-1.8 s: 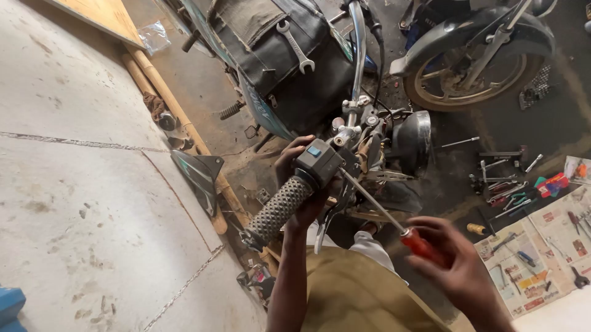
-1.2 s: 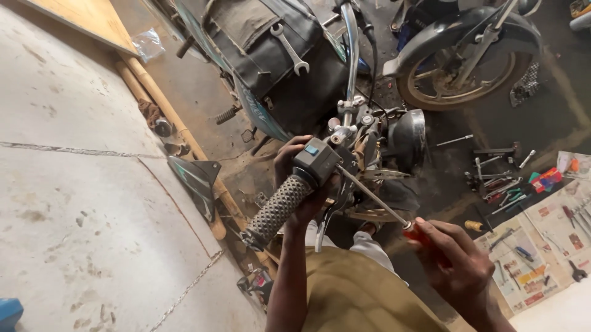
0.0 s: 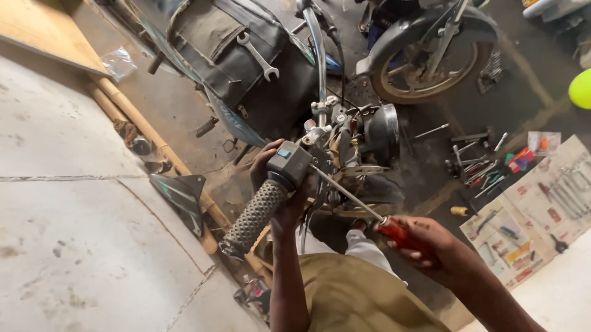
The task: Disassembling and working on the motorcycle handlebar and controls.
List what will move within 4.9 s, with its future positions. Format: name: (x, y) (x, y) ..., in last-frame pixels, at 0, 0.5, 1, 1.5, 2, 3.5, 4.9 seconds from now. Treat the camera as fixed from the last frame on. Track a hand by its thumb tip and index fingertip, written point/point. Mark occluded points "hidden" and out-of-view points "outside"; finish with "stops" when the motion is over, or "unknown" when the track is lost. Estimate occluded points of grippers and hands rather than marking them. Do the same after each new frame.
red-handled screwdriver: (380, 219) (369, 218) (380, 223) (380, 220) (377, 225) (497, 201) (306, 160)
motorcycle handlebar with grip and switch housing: (290, 164) (287, 163) (287, 167) (289, 166) (289, 168) (280, 158) (301, 166)
left hand: (314, 176)/(273, 151) (310, 175)/(270, 151) (311, 178)/(271, 154) (312, 180)/(273, 153) (312, 184)/(271, 155) (243, 227)/(233, 191) (296, 240)/(254, 189)
right hand: (406, 234)/(395, 221) (397, 221)/(377, 229) (394, 244)/(394, 216) (392, 244)/(394, 214) (399, 243)/(390, 226) (516, 222)/(498, 208) (320, 182)/(315, 154)

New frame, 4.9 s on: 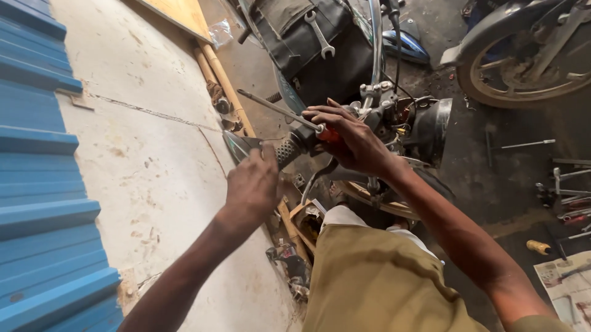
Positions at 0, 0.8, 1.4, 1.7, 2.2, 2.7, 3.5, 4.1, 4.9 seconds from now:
red-handled screwdriver: (306, 124) (348, 129) (397, 210) (380, 203) (379, 195) (383, 200) (371, 203) (373, 207) (366, 211)
motorcycle handlebar with grip and switch housing: (307, 132) (311, 126) (317, 129) (321, 130) (320, 128) (327, 127) (328, 129) (329, 132) (329, 139)
left hand: (292, 197)/(269, 146) (322, 148)/(304, 130) (316, 149)/(301, 134) (324, 149)/(303, 104) (320, 149)/(302, 87) (333, 150)/(324, 120) (330, 155)/(335, 107) (330, 158)/(336, 104) (329, 163)/(336, 111)
right hand: (317, 147)/(312, 118) (328, 148)/(335, 117) (399, 229)/(406, 203) (382, 221)/(390, 194) (381, 214)/(391, 192) (388, 220)/(399, 201) (385, 226)/(385, 209) (384, 223)/(383, 210) (382, 223)/(367, 217)

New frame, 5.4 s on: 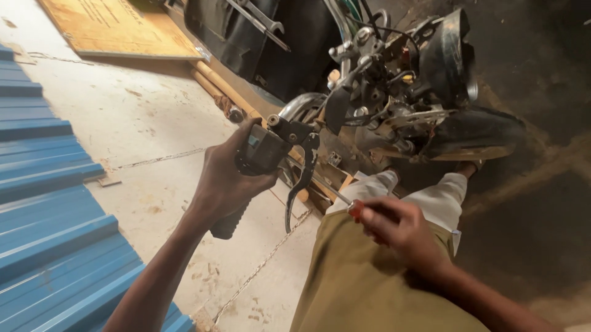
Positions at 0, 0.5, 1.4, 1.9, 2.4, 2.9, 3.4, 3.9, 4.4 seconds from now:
red-handled screwdriver: (349, 203) (349, 200) (358, 203) (362, 192) stops
motorcycle handlebar with grip and switch housing: (264, 149) (266, 151) (266, 153) (268, 151) (271, 147) (273, 140) (274, 140) (270, 140) (270, 143)
left hand: (277, 176)/(261, 120) (280, 175)/(263, 120) (281, 178)/(262, 117) (282, 176)/(264, 113) (287, 173)/(265, 109) (290, 166)/(267, 102) (291, 164)/(270, 102) (287, 165)/(268, 104) (286, 167)/(267, 105)
right hand: (367, 214)/(363, 206) (365, 219)/(368, 196) (371, 223)/(373, 195) (371, 210)/(372, 184) (373, 206)/(376, 182) (373, 211)/(374, 179) (387, 199)/(371, 205) (373, 213)/(369, 187) (379, 221)/(379, 181)

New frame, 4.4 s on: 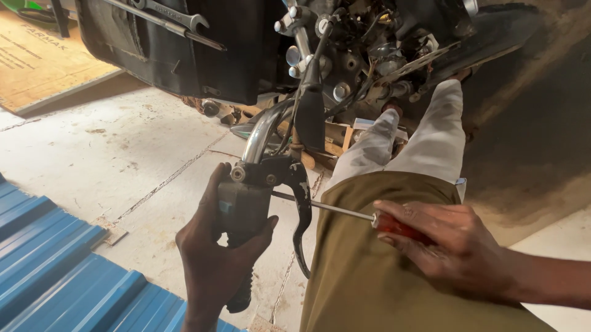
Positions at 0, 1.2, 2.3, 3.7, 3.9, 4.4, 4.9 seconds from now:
red-handled screwdriver: (369, 219) (360, 220) (360, 225) (361, 224) (359, 226) (404, 186) (418, 161)
motorcycle handlebar with grip and switch housing: (244, 207) (241, 203) (239, 206) (239, 209) (237, 209) (233, 215) (247, 203)
left hand: (272, 224)/(224, 165) (269, 222)/(227, 162) (266, 226)/(224, 168) (268, 228)/(223, 169) (265, 226)/(218, 166) (247, 238)/(189, 188) (235, 218)/(229, 185)
right hand: (393, 245)/(380, 203) (388, 246)/(383, 213) (383, 247)/(376, 216) (388, 251)/(381, 215) (388, 241)/(376, 228) (430, 197)/(414, 195) (443, 185)/(438, 165)

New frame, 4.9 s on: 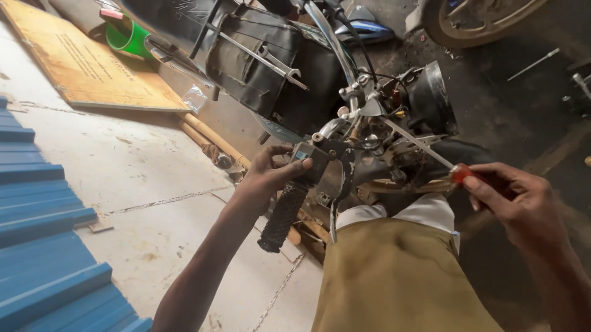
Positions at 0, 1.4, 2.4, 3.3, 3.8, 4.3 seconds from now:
long T-handle socket wrench with bit: (245, 51) (245, 51) (245, 51) (270, 40) (269, 40) (263, 32)
motorcycle handlebar with grip and switch housing: (309, 163) (282, 169) (298, 173) (297, 160) (303, 158) (297, 156)
left hand: (305, 163)/(293, 152) (298, 227)/(301, 204) (318, 238)/(303, 227) (281, 197)/(308, 195) (324, 223)/(314, 212) (337, 226)/(295, 189)
right hand: (468, 184)/(463, 173) outside (310, 53)/(310, 42) (292, 68)/(294, 56) (287, 62)/(291, 53) (284, 57)/(288, 51)

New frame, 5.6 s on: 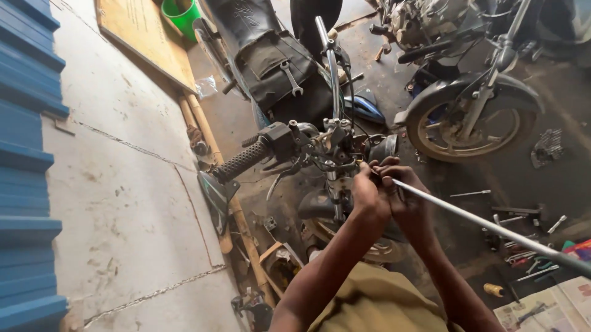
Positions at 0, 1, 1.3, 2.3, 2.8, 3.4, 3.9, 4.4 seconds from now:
long T-handle socket wrench with bit: (480, 221) (432, 229) (408, 230) (374, 231) (370, 229) (363, 256) (362, 273) (361, 263)
motorcycle handlebar with grip and switch housing: (279, 140) (279, 140) (279, 140) (279, 140) (279, 140) (279, 160) stops
left hand: (359, 164)/(375, 161) (336, 149)/(351, 152) (315, 147)/(326, 151) (302, 160)/(313, 159) (261, 146)/(247, 127) (279, 159)/(282, 163) (281, 163)/(282, 165) (272, 152)/(281, 154)
right hand: (384, 178)/(383, 174) (431, 285)/(432, 241) (463, 304)/(475, 267) (421, 275)/(418, 255) (422, 292)/(423, 262) outside/(414, 299) outside/(415, 331) (405, 326)/(406, 308)

